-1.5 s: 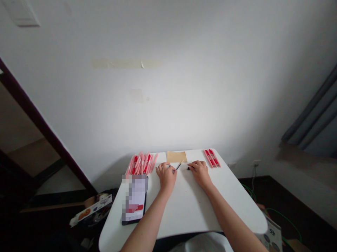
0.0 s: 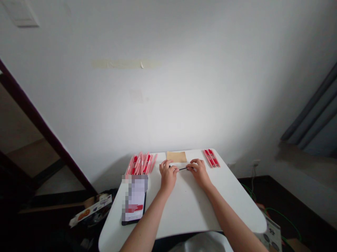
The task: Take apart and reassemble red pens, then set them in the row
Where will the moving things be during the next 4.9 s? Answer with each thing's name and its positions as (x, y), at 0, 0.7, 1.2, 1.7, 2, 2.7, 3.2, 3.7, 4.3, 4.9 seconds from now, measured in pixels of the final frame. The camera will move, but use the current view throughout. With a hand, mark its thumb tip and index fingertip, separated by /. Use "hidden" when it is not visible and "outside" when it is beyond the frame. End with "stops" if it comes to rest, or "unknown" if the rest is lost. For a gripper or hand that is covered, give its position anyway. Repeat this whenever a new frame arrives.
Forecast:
left hand: (177, 169)/(178, 170) (174, 171)/(174, 169) (174, 170)/(175, 170) (173, 170)/(173, 168) (173, 170)/(173, 169) (172, 170)/(171, 168) (172, 170)/(172, 170) (173, 168)/(175, 168) stops
right hand: (189, 167)/(186, 166) (193, 163)/(191, 163) (193, 163)/(191, 163) (193, 163)/(191, 163) (193, 163)/(191, 163) (193, 163)/(191, 163) (193, 163)/(191, 163) (191, 164)/(188, 165) (190, 166)/(187, 166) (188, 168)/(185, 168)

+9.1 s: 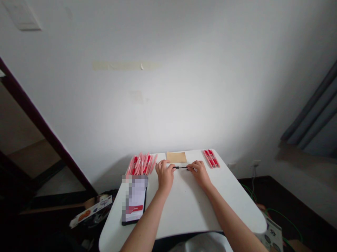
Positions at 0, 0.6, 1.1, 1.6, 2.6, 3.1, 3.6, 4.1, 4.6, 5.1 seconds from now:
black pen: (190, 169) (191, 168) (190, 169) (190, 169) (190, 168) (194, 165) (196, 164) (192, 165) (188, 166) (186, 167)
right hand: (189, 167)/(186, 167) (189, 166)/(187, 163) (189, 166)/(188, 168) (188, 167)/(187, 168) (191, 168)/(188, 167) (194, 165)/(191, 164) (197, 163)/(194, 162) (193, 164)/(190, 164) (191, 165)/(188, 164) (190, 165)/(187, 165)

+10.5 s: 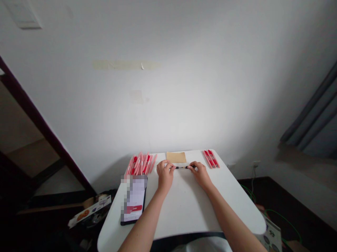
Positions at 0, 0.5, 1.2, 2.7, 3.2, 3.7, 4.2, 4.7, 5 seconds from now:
black pen: (185, 167) (185, 167) (184, 167) (188, 164) (193, 162) (198, 168) stops
left hand: (174, 167)/(174, 167) (175, 167)/(174, 167) (176, 169)/(175, 167) (179, 169)/(178, 169) (181, 171)/(179, 167) (179, 171)/(177, 167) stops
right hand: (189, 166)/(189, 168) (188, 166)/(189, 166) (190, 164)/(190, 165) (193, 163)/(192, 162) (201, 158)/(198, 158) (210, 156)/(204, 163) stops

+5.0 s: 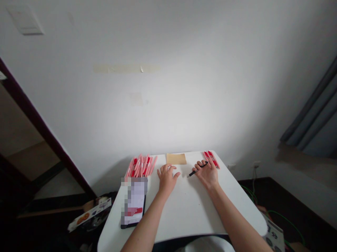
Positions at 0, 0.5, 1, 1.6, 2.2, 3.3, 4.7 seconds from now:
black pen: (198, 169) (198, 168) (198, 168) (196, 162) (192, 166) stops
brown paper piece: (176, 159) (176, 159) (176, 159) (179, 163) (182, 165) (185, 172) (185, 173)
right hand: (209, 159)/(206, 165) (207, 159)/(205, 164) (203, 159)/(200, 159) (201, 159)/(197, 160) (190, 166)/(190, 165) (188, 167)/(189, 166) (187, 169)/(186, 168)

